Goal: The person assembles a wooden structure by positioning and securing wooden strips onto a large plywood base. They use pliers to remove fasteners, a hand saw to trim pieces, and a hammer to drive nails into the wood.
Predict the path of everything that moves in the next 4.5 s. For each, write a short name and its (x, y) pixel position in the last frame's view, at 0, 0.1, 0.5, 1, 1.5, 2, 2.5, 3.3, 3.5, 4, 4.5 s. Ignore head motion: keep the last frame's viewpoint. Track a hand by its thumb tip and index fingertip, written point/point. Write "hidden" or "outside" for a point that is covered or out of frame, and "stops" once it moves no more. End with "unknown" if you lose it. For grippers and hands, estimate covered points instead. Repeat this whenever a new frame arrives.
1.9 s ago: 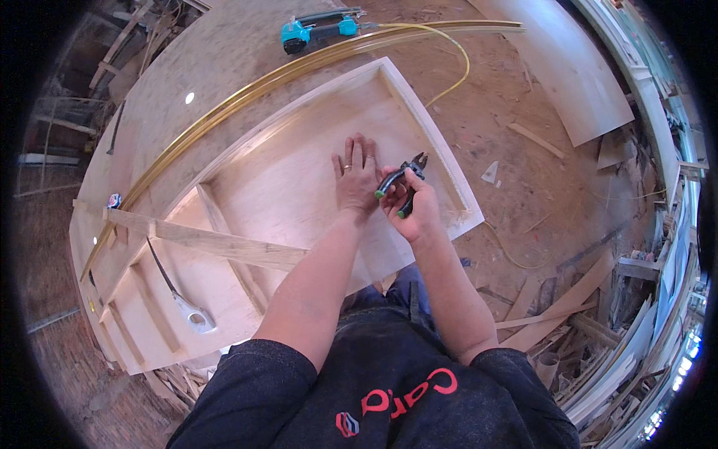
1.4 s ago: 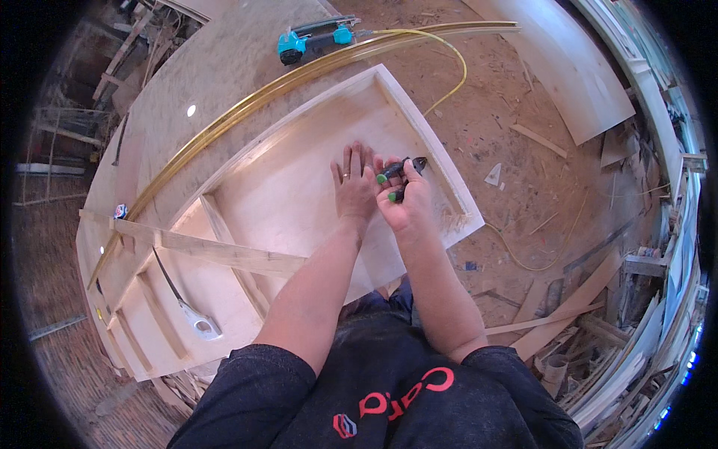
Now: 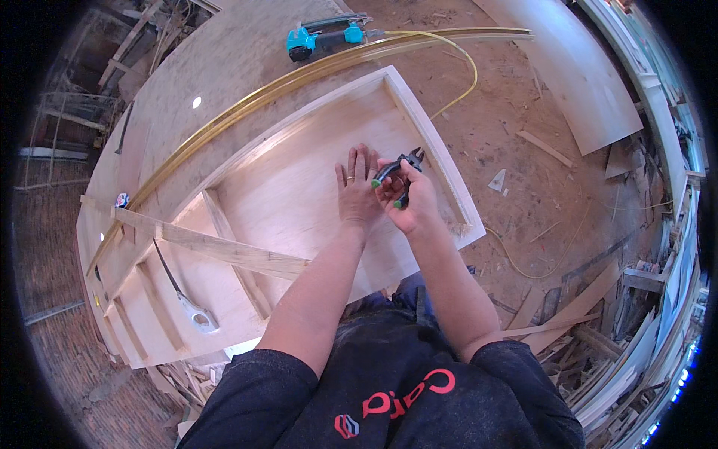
black pliers with green handle tips: (403, 168) (400, 167) (397, 153) (386, 196) (399, 167) (396, 158) (409, 175) (531, 197) (546, 201) (574, 208) (528, 148)
left hand: (383, 183)/(373, 153) (383, 184)/(373, 152) (383, 187)/(379, 155) (384, 185)/(376, 154) (381, 178)/(373, 150) (381, 184)/(376, 154) (385, 179)/(377, 152) (372, 177)/(366, 152) (352, 179)/(342, 159) (345, 187)/(324, 176) (374, 184)/(344, 174)
right hand: (404, 162)/(387, 162) (404, 160)/(386, 157) (401, 145)/(384, 138) (380, 195)/(365, 203) (401, 162)/(381, 158) (397, 152)/(379, 146) (419, 164)/(408, 169) (479, 349)/(483, 353) (486, 358)/(492, 360) (569, 213)/(568, 215) (535, 157)/(532, 152)

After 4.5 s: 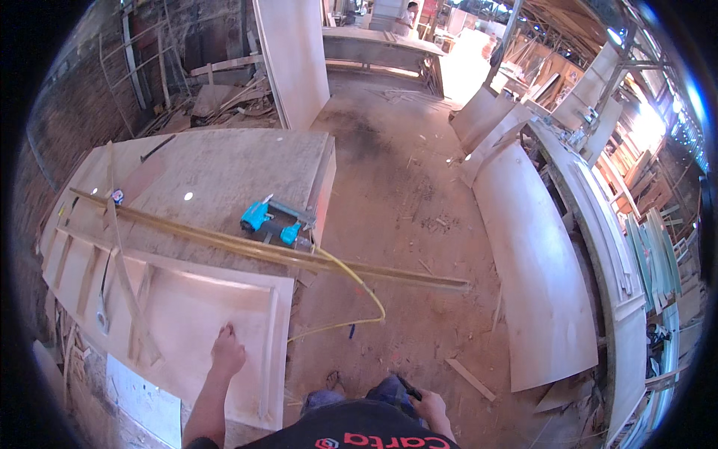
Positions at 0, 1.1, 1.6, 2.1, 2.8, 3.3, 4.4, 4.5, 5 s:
black pliers with green handle tips: (408, 387) (302, 280) (270, 290) (273, 287) (276, 288) (274, 292) (261, 294) stops
left hand: (242, 348)/(230, 326) (299, 363)/(246, 356) (283, 375)/(257, 361) (281, 370)/(262, 360) (282, 360)/(263, 359) (246, 315)/(222, 309) (244, 306)/(221, 303) (244, 307)/(221, 303) unknown
right hand: (408, 398)/(412, 392) (313, 277)/(309, 272) (272, 273)/(273, 271) (272, 266)/(274, 265) (274, 271)/(278, 267) (272, 271)/(273, 271) (252, 273)/(254, 274) stops

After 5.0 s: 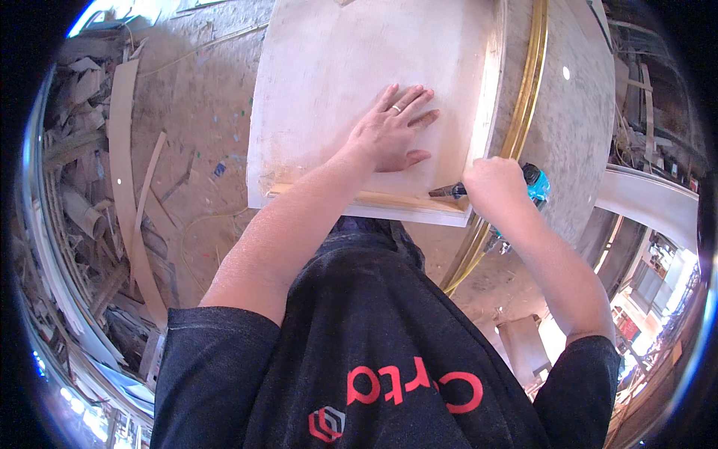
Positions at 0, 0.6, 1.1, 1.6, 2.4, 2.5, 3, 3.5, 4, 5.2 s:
black pliers with green handle tips: (454, 191) (455, 195) (483, 241) (433, 214) (385, 152) (385, 148) (399, 178) (397, 186) (399, 193) (396, 158)
right hand: (481, 187)/(480, 184) (482, 202)/(483, 200) (476, 245)/(470, 232) (417, 219)/(421, 200) (384, 151)/(387, 139) (386, 146)/(387, 135) (403, 166)/(396, 164) (396, 177)/(390, 173) (396, 186)/(389, 181) (394, 156)/(406, 150)

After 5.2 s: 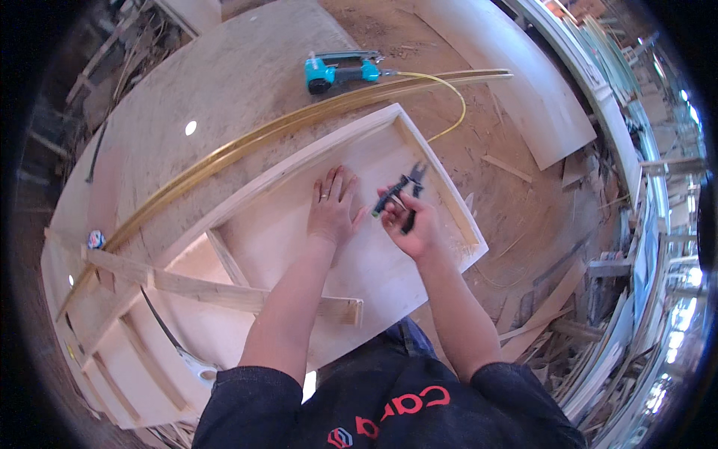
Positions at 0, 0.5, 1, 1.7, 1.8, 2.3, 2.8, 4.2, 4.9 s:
black pliers with green handle tips: (404, 191) (390, 167) (391, 165) (406, 185) (411, 186) (415, 183) (396, 189) (441, 323) (335, 379)
left hand: (363, 209)/(353, 178) (355, 212)/(350, 178) (357, 212)/(351, 174) (359, 211)/(349, 178) (360, 211)/(350, 178) (361, 210)/(351, 179) (363, 210)/(352, 177) (273, 398)/(272, 398) (261, 401)/(257, 395)
right hand: (405, 193)/(392, 188) (388, 162)/(380, 158) (390, 157)/(384, 157) (399, 190)/(395, 193) (402, 192)/(399, 195) (411, 188)/(403, 190) (407, 208)/(409, 206) (441, 336)/(445, 334) (336, 387)/(333, 386)

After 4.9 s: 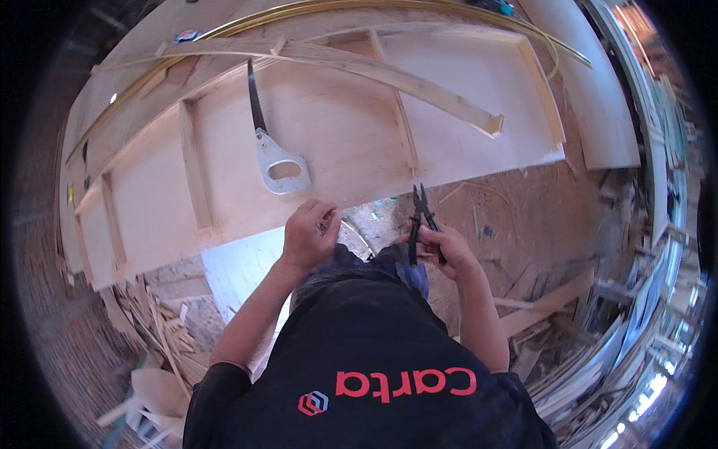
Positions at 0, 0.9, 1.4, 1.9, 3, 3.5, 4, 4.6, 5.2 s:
black pliers with green handle tips: (423, 219) (409, 204) (412, 239) (410, 203) (418, 231) (435, 226) (436, 227) (437, 220) (434, 214)
left hand: (338, 216)/(335, 208) (347, 177)/(344, 160) (344, 181)/(348, 137) (343, 183)/(350, 138) (342, 182)/(347, 137) (407, 180)/(383, 145) (396, 171)/(384, 146) (403, 179)/(400, 173) (402, 183)/(401, 177)
right hand: (422, 228)/(415, 230) (403, 209)/(396, 218) (404, 253)/(408, 258) (410, 204)/(395, 210) (417, 246)/(420, 246) (430, 238)/(433, 240) (432, 238)/(434, 241) (434, 231)/(436, 237) (428, 226)/(430, 226)

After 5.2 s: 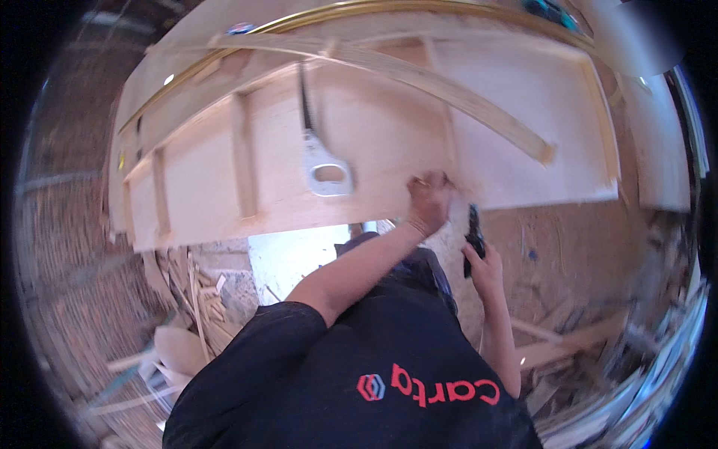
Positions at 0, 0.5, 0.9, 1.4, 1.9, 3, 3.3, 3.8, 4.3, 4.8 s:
black pliers with green handle tips: (473, 236) (445, 224) (352, 152) (362, 159) stops
hand saw with white handle: (310, 137) (310, 137) (310, 137) (326, 145) (322, 198) (334, 206) (311, 202) (340, 196) (321, 199) (333, 186)
left hand: (446, 199)/(446, 192) (389, 222)/(384, 217) (298, 243)/(291, 238) (286, 234)/(272, 216) (282, 241)/(267, 231) (332, 213)/(341, 214) (332, 213)/(341, 213) (336, 211)/(344, 213) (334, 212)/(342, 214) (322, 239)/(328, 237)
right hand: (466, 247)/(469, 247) (445, 237)/(445, 232) (356, 178)/(351, 155) (344, 190)/(332, 172) (361, 210)/(351, 181) (364, 206)/(347, 197) (339, 205)/(324, 196) (372, 197)/(354, 187) (350, 201)/(334, 192) (366, 185)/(350, 174)

